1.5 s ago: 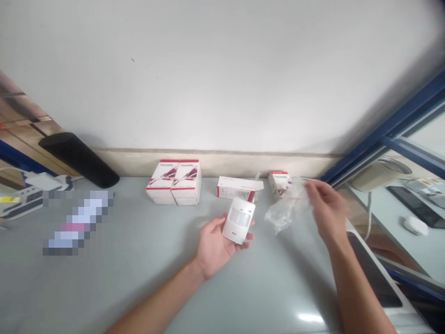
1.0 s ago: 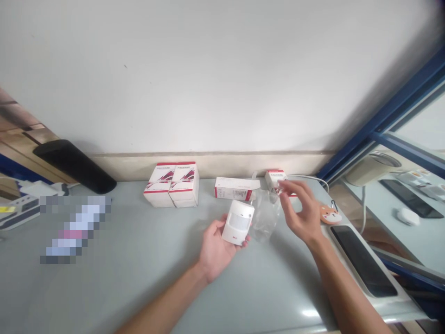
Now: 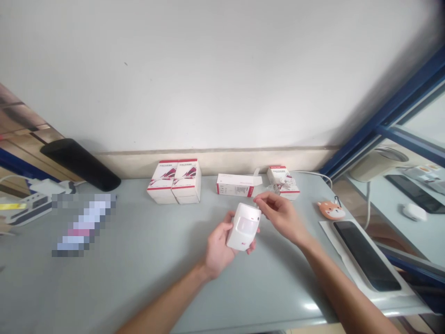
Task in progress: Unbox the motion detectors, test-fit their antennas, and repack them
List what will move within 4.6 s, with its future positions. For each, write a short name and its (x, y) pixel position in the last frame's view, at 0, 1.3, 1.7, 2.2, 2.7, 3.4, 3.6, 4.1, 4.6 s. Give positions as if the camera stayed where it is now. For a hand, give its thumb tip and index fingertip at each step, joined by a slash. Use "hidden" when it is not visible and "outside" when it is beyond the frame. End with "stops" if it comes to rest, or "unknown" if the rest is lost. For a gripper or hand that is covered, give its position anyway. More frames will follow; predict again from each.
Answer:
white motion detector: (244, 227) (233, 226) (233, 225) (233, 227) (231, 221) (230, 218) (231, 217) (239, 220) (237, 222)
clear plastic bag: hidden (269, 217) (269, 217) (269, 217) (269, 217) (269, 217) (269, 217) (269, 217) (274, 190)
left hand: (235, 223)/(244, 220) (226, 219)/(236, 216) (226, 219)/(237, 214) (224, 219)/(236, 215) (221, 215)/(234, 210) (221, 213)/(234, 211) (221, 207)/(235, 210) (231, 216)/(244, 213) (228, 219)/(240, 212)
right hand: (257, 198)/(256, 205) (305, 175)/(306, 187) (305, 178)/(300, 178) (304, 179)/(309, 175) (264, 204)/(262, 187) (264, 201)/(256, 204) (257, 205)/(251, 201) (266, 204)/(273, 205) (288, 182)/(285, 190)

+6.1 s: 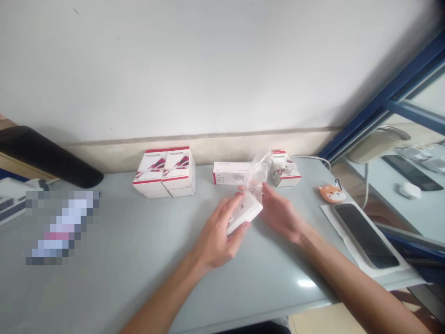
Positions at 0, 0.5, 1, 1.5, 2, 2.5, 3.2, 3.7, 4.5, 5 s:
white motion detector: (243, 212) (234, 207) (237, 210) (230, 201) (240, 208) (249, 207) (245, 201) (245, 202) (247, 210) (225, 193)
clear plastic bag: (258, 176) (251, 168) (258, 171) (261, 177) (259, 181) (255, 201) (248, 188) (250, 195) (251, 209) (221, 196)
left hand: (246, 223)/(244, 195) (238, 218)/(235, 192) (237, 217)/(239, 193) (232, 212)/(228, 186) (233, 209)/(236, 204) (237, 211)/(232, 188) (237, 209)/(236, 203) (240, 215)/(242, 206) (250, 224)/(246, 203) (226, 194)/(229, 190)
right hand: (263, 181)/(240, 191) (256, 194)/(252, 188) (252, 192)/(253, 199) (248, 200)/(245, 205) (251, 199)/(248, 185) (245, 206)/(249, 187) (263, 201)/(253, 186) (256, 212)/(249, 196) (247, 219)/(244, 214) (240, 209)/(244, 212)

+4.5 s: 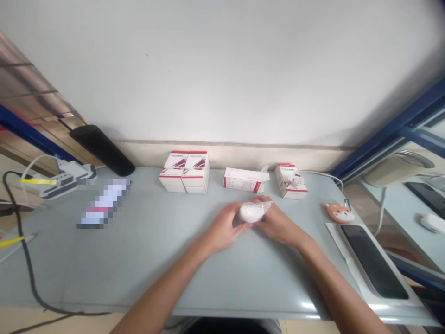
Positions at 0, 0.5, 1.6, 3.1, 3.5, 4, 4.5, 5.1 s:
white motion detector: (251, 212) (233, 194) (245, 210) (243, 212) (312, 174) (253, 196) (230, 208) (223, 200)
clear plastic bag: (254, 210) (231, 192) (245, 209) (244, 210) (315, 171) (255, 190) (231, 206) (224, 198)
red and white detector box: (243, 180) (243, 180) (243, 180) (243, 180) (250, 176) (236, 213) (231, 208) (227, 205)
left hand: (252, 225)/(251, 207) (233, 195)/(237, 192) (241, 220)/(240, 197) (240, 186)/(242, 200) (269, 188)/(264, 165) (243, 208)/(231, 174) (220, 216)/(213, 199) (219, 210)/(220, 201)
right hand: (250, 221)/(247, 216) (244, 211)/(248, 215) (262, 194)/(262, 205) (248, 229)/(247, 196) (297, 185)/(309, 169) (258, 224)/(253, 209) (298, 192)/(298, 181) (292, 181)/(287, 177)

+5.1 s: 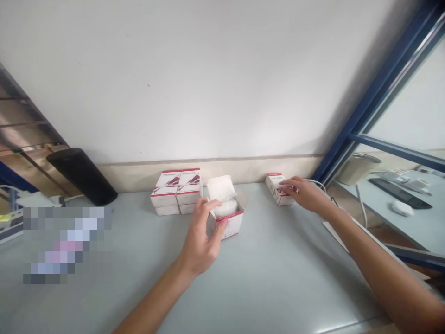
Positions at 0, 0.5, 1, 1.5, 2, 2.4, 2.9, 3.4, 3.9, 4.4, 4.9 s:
red and white detector box: (227, 220) (225, 220) (233, 221) (240, 226) (236, 226) (233, 229) (229, 227) (231, 229) (226, 217) stops
white mounting bracket: (286, 187) (288, 188) (273, 196) (251, 221) (245, 217) (240, 221) (234, 221) (234, 220) (237, 216) (236, 212) (233, 210)
left hand: (222, 220)/(223, 209) (220, 218)/(214, 202) (228, 227)/(223, 208) (241, 236)/(243, 226) (238, 238)/(240, 231) (235, 240)/(228, 240) (230, 237)/(228, 235) (232, 239)/(232, 234) (227, 231)/(237, 216) (222, 227)/(236, 213) (224, 224)/(230, 211)
right hand: (285, 188)/(280, 186) (288, 190)/(283, 189) (282, 199)/(272, 195) (269, 228)/(252, 225) (256, 220)/(249, 219) (251, 216)/(253, 225) (246, 218)/(241, 216) (248, 212)/(247, 222) (240, 213)/(239, 211) (242, 205)/(246, 205) (247, 207)/(236, 201)

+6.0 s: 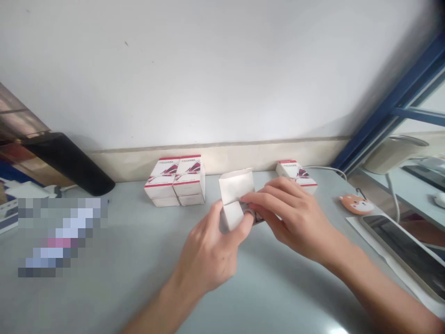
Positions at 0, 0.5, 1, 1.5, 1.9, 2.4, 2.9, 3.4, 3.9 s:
red and white detector box: (238, 208) (237, 216) (237, 218) (240, 219) stops
left hand: (226, 231)/(251, 216) (227, 219)/(233, 202) (226, 217)/(227, 203) (226, 217)/(227, 201) (226, 217)/(226, 202) (226, 217)/(226, 200) (225, 215)/(229, 198) (226, 213)/(233, 199) (224, 213)/(228, 197)
right hand: (261, 205)/(244, 204) (254, 197)/(251, 176) (253, 197)/(246, 181) (253, 197)/(244, 182) (254, 196)/(245, 180) (253, 195)/(247, 179) (253, 200)/(235, 196) (250, 206)/(247, 193) (252, 207)/(247, 204)

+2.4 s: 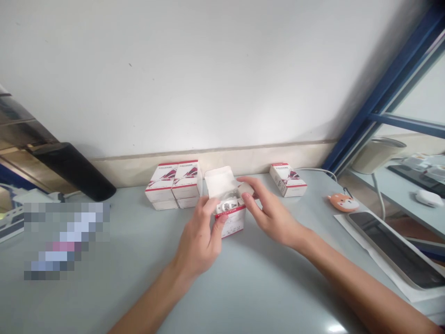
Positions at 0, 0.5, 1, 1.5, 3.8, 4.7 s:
red and white detector box: (229, 218) (229, 218) (230, 218) (230, 216) (155, 169) (158, 171)
red and white detector box: (288, 180) (288, 180) (288, 180) (288, 180) (288, 180) (251, 184)
left hand: (220, 217)/(220, 201) (219, 215)/(222, 199) (220, 213)/(227, 201) (219, 213)/(222, 198) (152, 188)/(151, 181) (225, 218)/(218, 197)
right hand: (244, 196)/(239, 181) (243, 200)/(228, 198) (241, 205)/(238, 194) (243, 207)/(239, 204) (145, 195)/(137, 182) (251, 199)/(254, 166)

